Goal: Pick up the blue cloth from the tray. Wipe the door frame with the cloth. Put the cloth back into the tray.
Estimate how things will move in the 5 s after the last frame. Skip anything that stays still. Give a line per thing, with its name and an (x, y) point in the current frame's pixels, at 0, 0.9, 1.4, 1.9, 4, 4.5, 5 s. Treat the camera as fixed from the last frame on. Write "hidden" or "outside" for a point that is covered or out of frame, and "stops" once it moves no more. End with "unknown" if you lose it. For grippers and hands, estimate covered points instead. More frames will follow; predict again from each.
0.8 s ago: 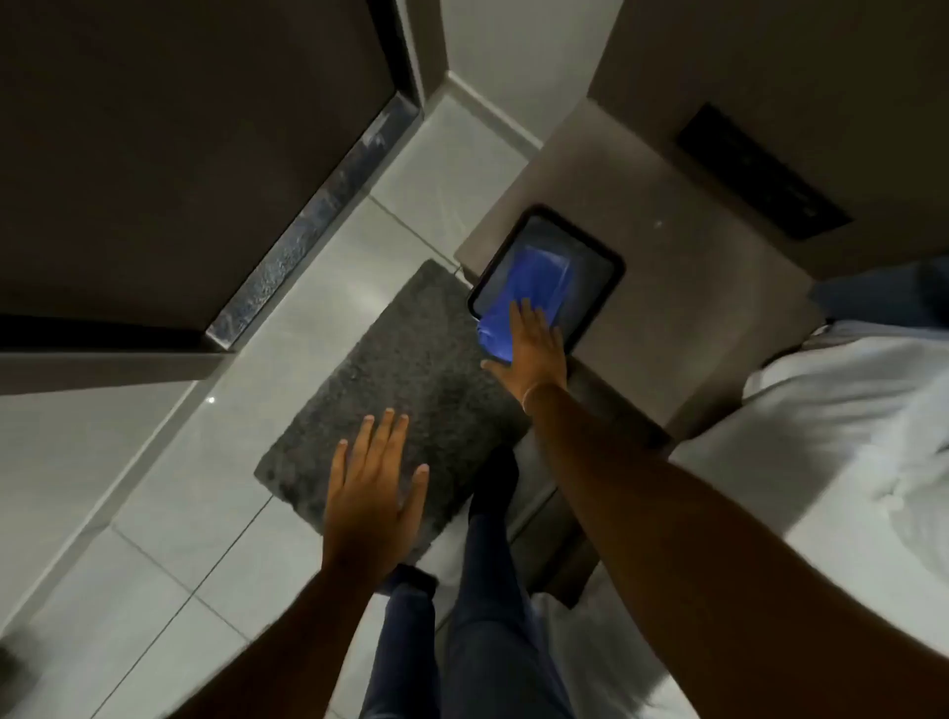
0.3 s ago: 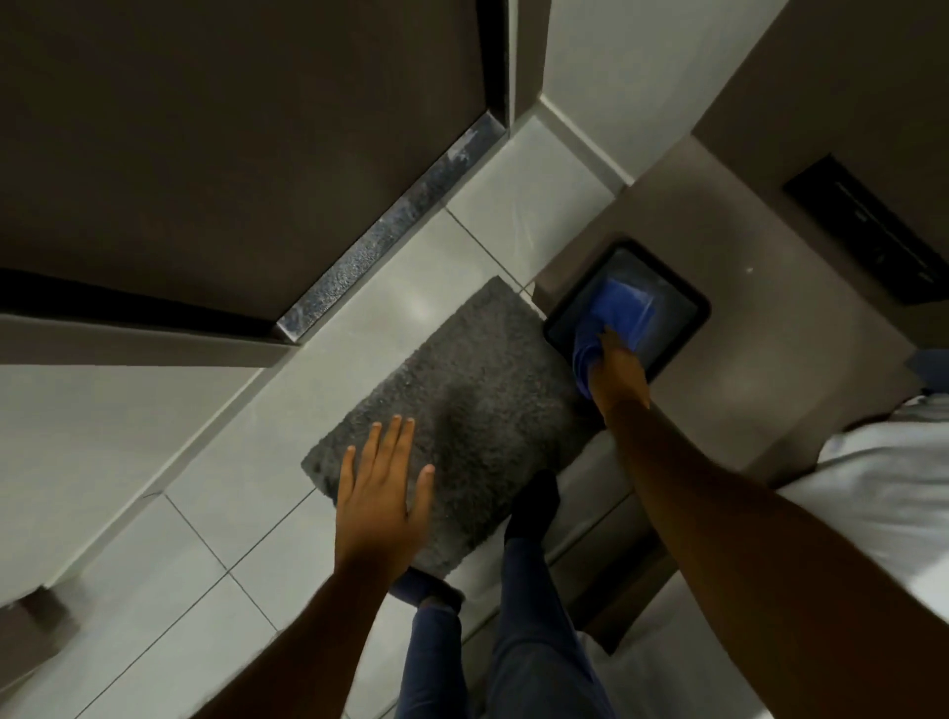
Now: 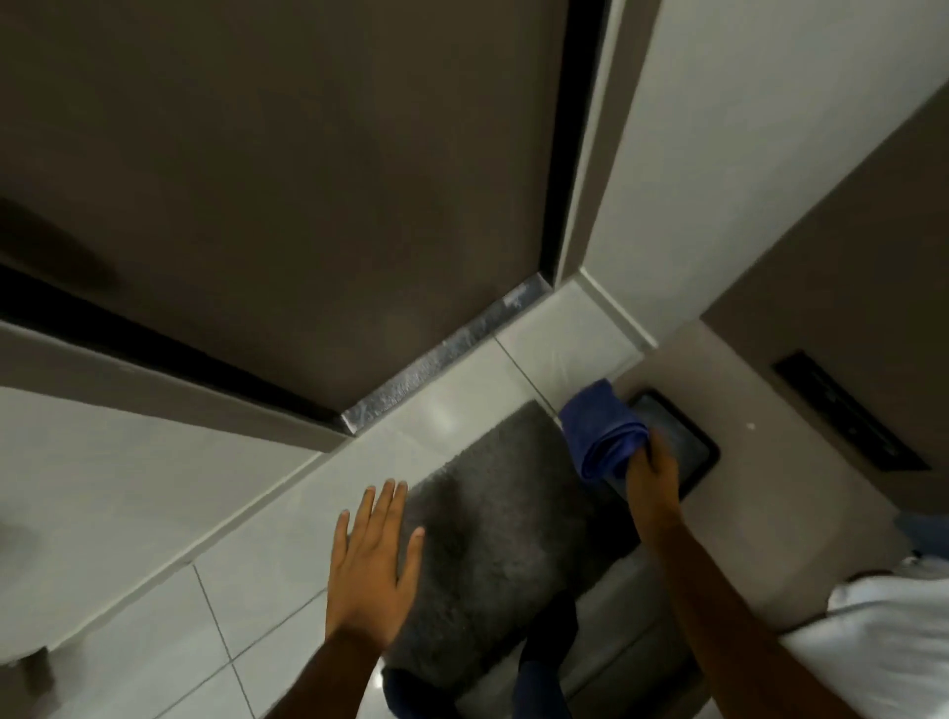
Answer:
blue cloth: (601, 430) hidden hidden hidden hidden hidden (617, 533)

